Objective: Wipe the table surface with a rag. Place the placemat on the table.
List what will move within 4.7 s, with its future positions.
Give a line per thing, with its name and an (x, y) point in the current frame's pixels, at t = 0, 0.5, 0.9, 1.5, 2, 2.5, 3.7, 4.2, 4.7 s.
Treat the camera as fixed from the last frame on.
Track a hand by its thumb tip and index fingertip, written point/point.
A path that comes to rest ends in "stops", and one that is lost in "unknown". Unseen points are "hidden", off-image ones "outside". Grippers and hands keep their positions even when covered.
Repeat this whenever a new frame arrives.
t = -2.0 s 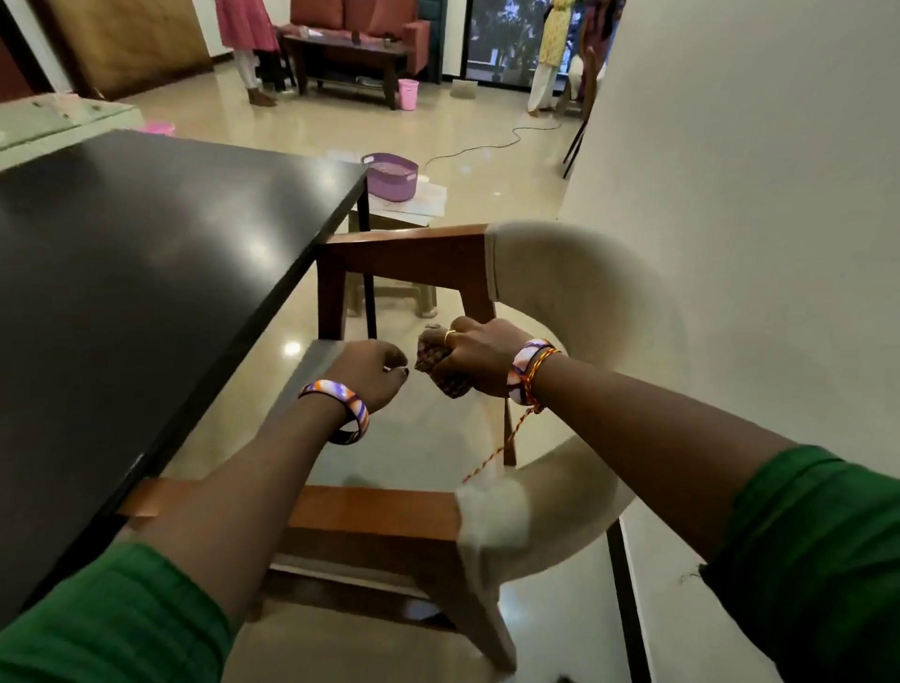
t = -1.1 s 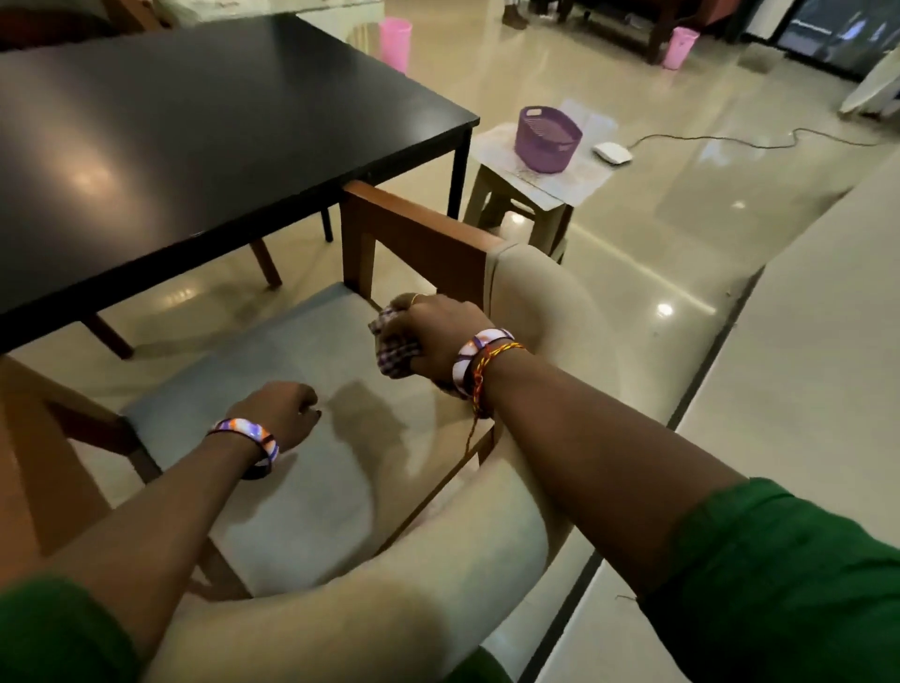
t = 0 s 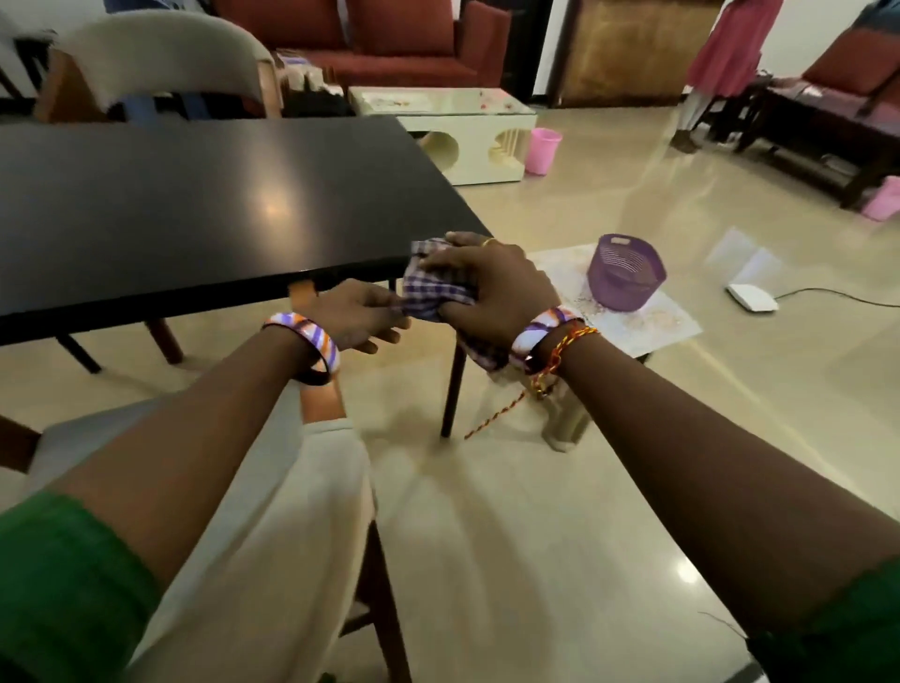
checkered rag: (442, 293) (598, 269) (631, 235) (623, 269) (633, 273) (634, 279) (635, 284) (635, 284) hidden
white floral placemat: (626, 310) (626, 310) (626, 310) (609, 303) (602, 308) (580, 314) (582, 360) (602, 357) (636, 352)
white floral placemat: hidden hidden (607, 268) (588, 329) (598, 351) (573, 368) (566, 399) hidden hidden
left hand: (416, 311)/(424, 313) (566, 257)/(565, 265) (598, 226)/(592, 236) (583, 287)/(555, 289) (589, 305)/(569, 314) (566, 323)/(549, 333) (550, 366)/(564, 360) unknown
right hand: (452, 306)/(434, 260) (589, 276)/(583, 257) (627, 232)/(626, 224) (620, 273)/(612, 271) (636, 303)/(620, 292) (651, 294)/(629, 290) (655, 333)/(653, 348) unknown

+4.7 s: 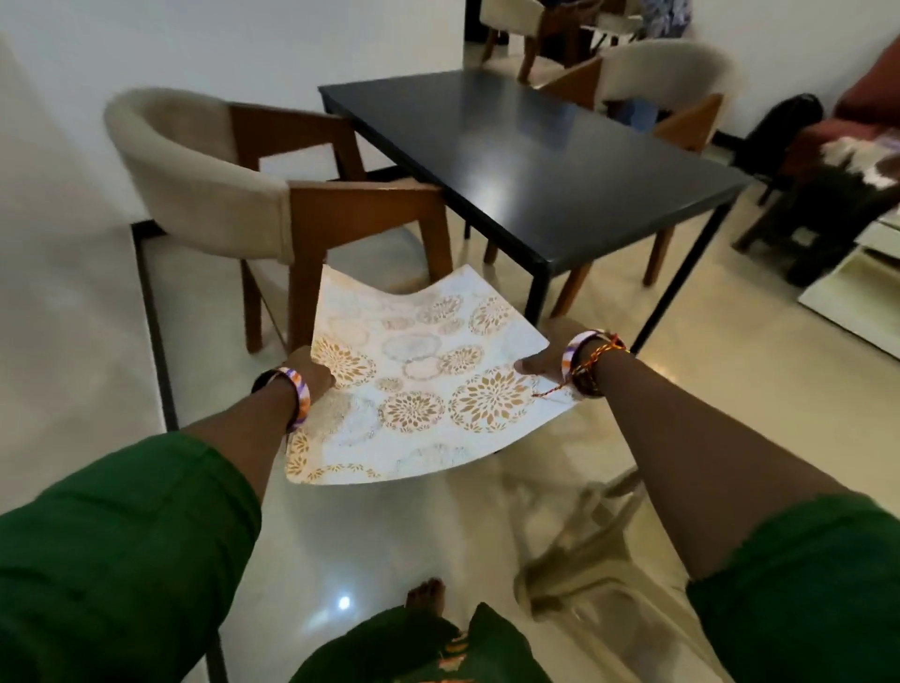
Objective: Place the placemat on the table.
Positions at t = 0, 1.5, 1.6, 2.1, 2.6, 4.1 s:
white floral placemat: (419, 377) (518, 166) (522, 164) (521, 162) (530, 161) (568, 113)
white floral placemat: hidden (473, 241) (461, 187) (458, 198) (478, 188) (523, 127)
left hand: (324, 368)/(320, 355) (461, 170)/(440, 170) (482, 166)/(456, 165) (487, 164)/(459, 169) (486, 171)/(450, 169) (573, 132)/(551, 123)
right hand: (512, 363)/(534, 342) (577, 173)/(581, 175) (580, 171)/(581, 175) (573, 165)/(578, 168) (591, 162)/(599, 165) (600, 125)/(595, 117)

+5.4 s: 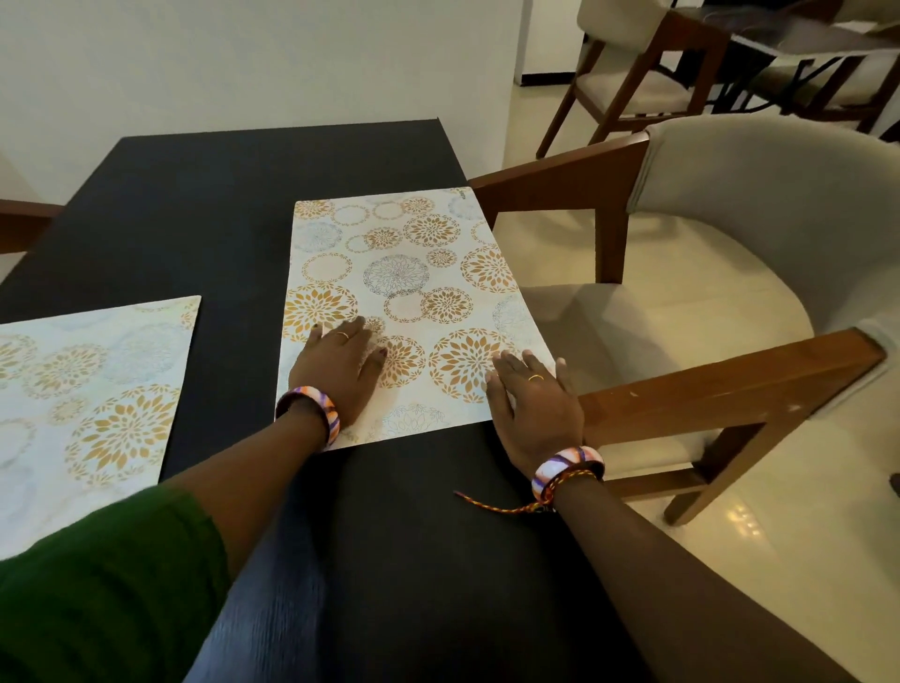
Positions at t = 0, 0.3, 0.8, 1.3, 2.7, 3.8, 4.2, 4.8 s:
white floral placemat: (63, 415) (63, 415) (63, 415) (63, 415) (63, 415) (63, 415) (115, 473) (181, 379)
left hand: (381, 343)/(366, 320) (391, 376)/(359, 342) (386, 380)/(355, 344) (388, 377)/(359, 340) (385, 373)/(359, 338) (93, 482)/(93, 421) outside (20, 475)/(3, 420)
right hand: (485, 374)/(492, 358) (482, 377)/(496, 355) (476, 382)/(490, 360) (476, 382)/(491, 360) (473, 384)/(489, 361) (129, 541)/(168, 476) outside outside/(78, 415)

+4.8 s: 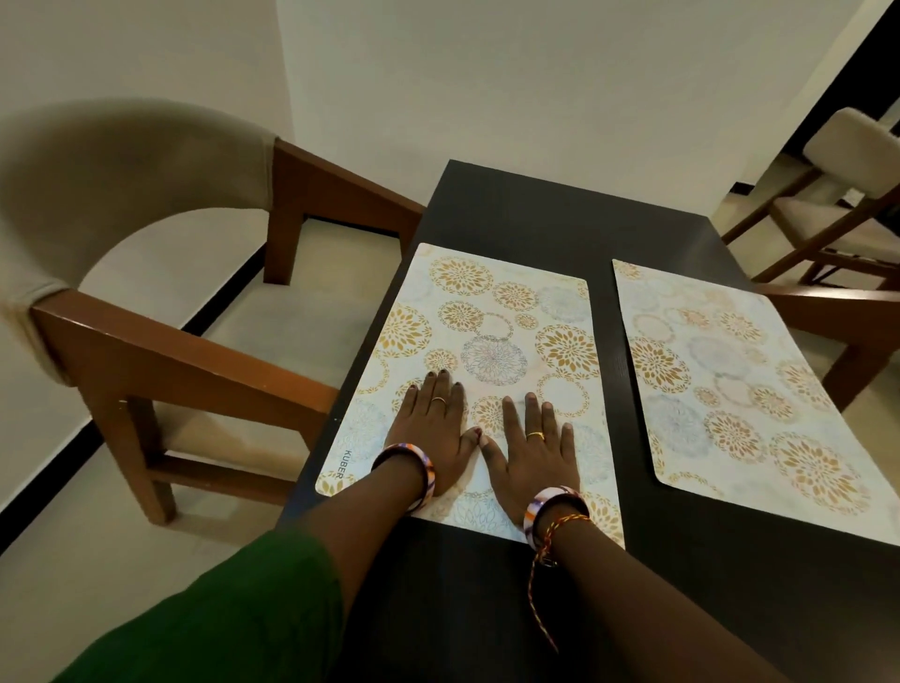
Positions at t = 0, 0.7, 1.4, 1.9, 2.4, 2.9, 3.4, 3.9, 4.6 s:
white floral placemat: (488, 372) (485, 328) (481, 324) stops
left hand: (477, 420)/(457, 371) (475, 359)/(459, 319) (472, 355)/(456, 316) (471, 354)/(456, 316) (466, 352)/(456, 320) (602, 447)/(597, 409) (771, 652)/(772, 588) outside outside
right hand: (489, 437)/(508, 388) (484, 368)/(507, 334) (481, 364)/(504, 332) (481, 362)/(504, 332) (498, 356)/(507, 338) (608, 406)/(592, 401) (798, 649)/(793, 581) outside outside

